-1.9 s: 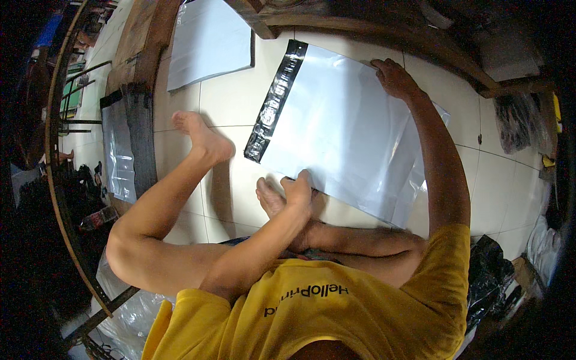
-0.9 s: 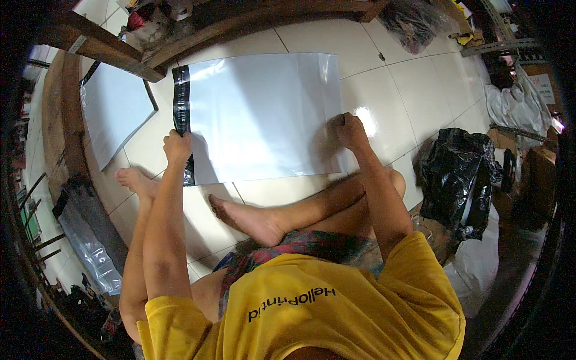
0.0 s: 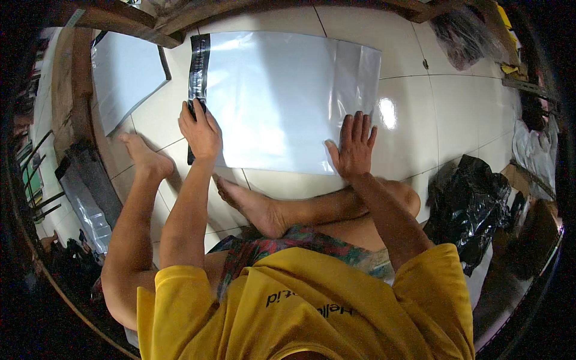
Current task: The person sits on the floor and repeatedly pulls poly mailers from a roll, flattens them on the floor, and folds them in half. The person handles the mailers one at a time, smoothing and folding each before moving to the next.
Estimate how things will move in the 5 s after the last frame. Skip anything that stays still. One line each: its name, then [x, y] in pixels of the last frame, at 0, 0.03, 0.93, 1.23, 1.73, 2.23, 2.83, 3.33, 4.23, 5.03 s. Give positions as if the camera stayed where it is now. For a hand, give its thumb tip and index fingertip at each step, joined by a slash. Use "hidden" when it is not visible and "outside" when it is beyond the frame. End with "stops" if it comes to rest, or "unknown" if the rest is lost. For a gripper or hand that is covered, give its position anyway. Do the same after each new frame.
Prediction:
stack of white poly mailers with black flaps: [284, 101] [283, 101] [280, 96] [277, 98] [268, 93] [275, 97] [276, 98] [276, 96] [280, 97] [277, 90]
left hand: [208, 113]/[196, 98] [208, 113]/[196, 98] [237, 125]/[221, 101] [239, 127]/[223, 102] [360, 82]/[353, 54] [247, 50]/[235, 29] [341, 117]/[338, 87] [240, 94]/[223, 73] [239, 124]/[223, 99] [376, 66]/[383, 42]
right hand: [328, 140]/[351, 116] [328, 141]/[350, 116] [334, 134]/[352, 109] [339, 75]/[358, 49] [338, 79]/[352, 51] [338, 78]/[353, 49] [326, 109]/[339, 81] [331, 111]/[347, 83] [325, 144]/[339, 116] [323, 150]/[334, 121]

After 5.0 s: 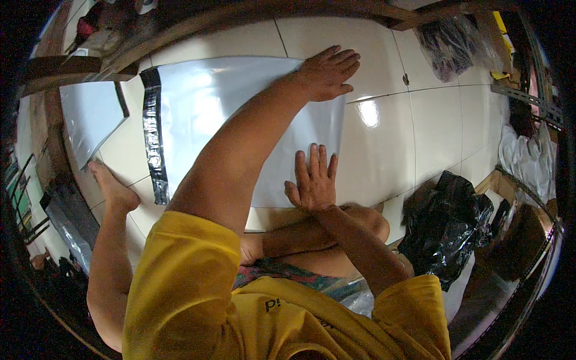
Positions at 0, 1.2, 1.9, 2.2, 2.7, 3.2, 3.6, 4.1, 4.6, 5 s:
stack of white poly mailers with black flaps: [239, 121] [250, 121] [251, 125] [235, 130] [234, 128] [218, 142] [223, 140] [206, 148] [189, 136] [219, 157]
left hand: [350, 87]/[359, 60] [171, 128]/[154, 125] [168, 123]/[164, 120] [175, 131]/[173, 127] [182, 134]/[186, 133] [196, 146]/[202, 143] [198, 147]/[203, 142] [180, 135]/[206, 128] [203, 163]/[181, 145] [231, 190]/[183, 144]
right hand: [289, 183]/[301, 153] [336, 131]/[350, 127] [337, 133]/[353, 122] [296, 138]/[303, 120] [300, 135]/[310, 120] [238, 155]/[253, 125] [251, 158]/[258, 108] [209, 170]/[218, 140] [204, 139]/[228, 101] [243, 190]/[244, 101]

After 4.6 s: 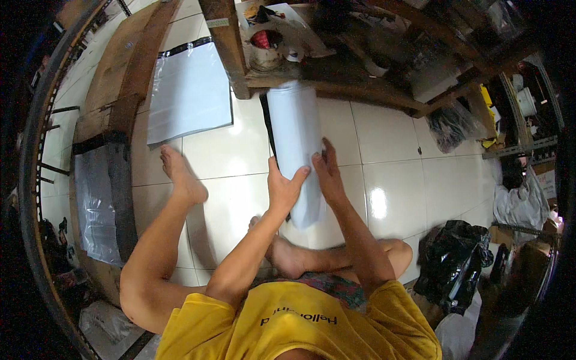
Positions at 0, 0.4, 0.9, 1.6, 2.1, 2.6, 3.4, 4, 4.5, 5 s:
stack of white poly mailers with black flaps: [296, 151] [334, 158] [308, 147] [331, 168] [332, 163] [321, 164] [337, 160] [307, 169] [310, 170] [327, 173]
left hand: [307, 168]/[286, 156] [319, 194]/[291, 155] [314, 190]/[306, 165] [313, 194]/[301, 155] [312, 183]/[305, 158] [308, 179]/[302, 159] [304, 178]/[303, 168] [283, 164]/[283, 167] [280, 166]/[281, 168] [274, 165]/[275, 167]
right hand: [311, 154]/[322, 140] [376, 151]/[363, 129] [282, 175]/[289, 92] [291, 123]/[309, 45] [302, 101]/[324, 27] [302, 155]/[321, 77] [311, 197]/[335, 184] [334, 174]/[344, 165] [324, 191]/[327, 176] [389, 175]/[403, 166]

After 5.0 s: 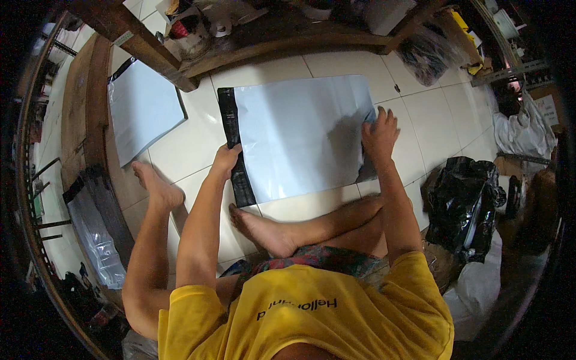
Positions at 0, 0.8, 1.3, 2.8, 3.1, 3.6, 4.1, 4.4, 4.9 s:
stack of white poly mailers with black flaps: [297, 138] [278, 141] [279, 140] [278, 141] [280, 141] [280, 138] [281, 141] [279, 138] [276, 136]
left hand: [241, 145]/[244, 146] [207, 142]/[205, 144] [203, 142]/[199, 141] [295, 164]/[281, 140] [250, 162]/[234, 142] [353, 137]/[356, 115] [351, 124]/[352, 100] [308, 164]/[298, 140] [268, 169]/[260, 152]
right hand: [367, 123]/[380, 109] [343, 133]/[350, 135] [347, 133]/[352, 132] [329, 167]/[338, 143] [329, 166]/[338, 141] [327, 173]/[336, 147] [329, 171]/[336, 146] [332, 167]/[340, 142] [335, 162]/[338, 139]

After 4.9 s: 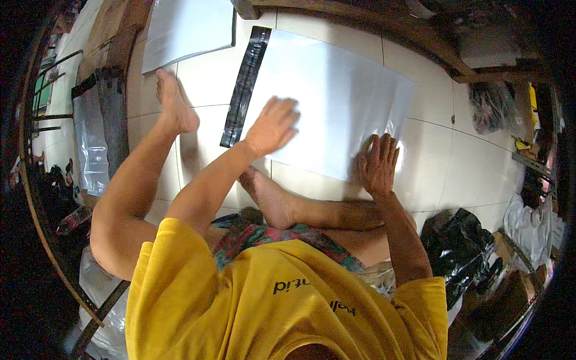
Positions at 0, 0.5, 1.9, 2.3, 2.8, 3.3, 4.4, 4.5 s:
stack of white poly mailers with black flaps: [320, 103] [317, 105] [323, 104] [324, 101] [322, 99] [320, 92] [316, 70] [329, 88]
left hand: [297, 132]/[296, 112] [310, 166]/[311, 161] [241, 121]/[236, 105] [251, 130]/[255, 114] [246, 98]/[237, 86] [277, 120]/[279, 103] [331, 84]/[315, 65] [330, 90]/[319, 89]
right hand: [364, 155]/[379, 135] [332, 170]/[333, 161] [392, 157]/[394, 145] [370, 160]/[365, 141] [387, 143]/[400, 135] [376, 144]/[378, 126] [355, 111]/[363, 87] [351, 119]/[358, 102]

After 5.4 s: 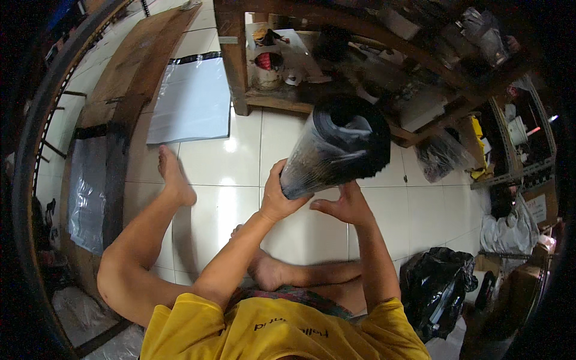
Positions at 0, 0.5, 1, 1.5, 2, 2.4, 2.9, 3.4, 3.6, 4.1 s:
stack of white poly mailers with black flaps: [331, 151] [348, 143] [337, 164] [332, 170] [339, 163] [330, 173] [329, 163] [327, 166] [325, 164] [329, 172]
left hand: [309, 194]/[287, 158] [304, 199]/[287, 172] [308, 203]/[287, 174] [309, 200]/[284, 174] [302, 204]/[296, 176] [306, 206]/[281, 182] [297, 205]/[291, 178] [302, 207]/[282, 181] [302, 207]/[283, 179] [304, 205]/[285, 177]
right hand: [306, 209]/[323, 157] [286, 182]/[302, 155] [337, 180]/[373, 129] [266, 69]/[287, 36] [288, 41]/[299, 20] [285, 77]/[301, 45] [293, 60]/[296, 43] [280, 90]/[298, 58] [278, 68]/[287, 34] [286, 113]/[284, 54]

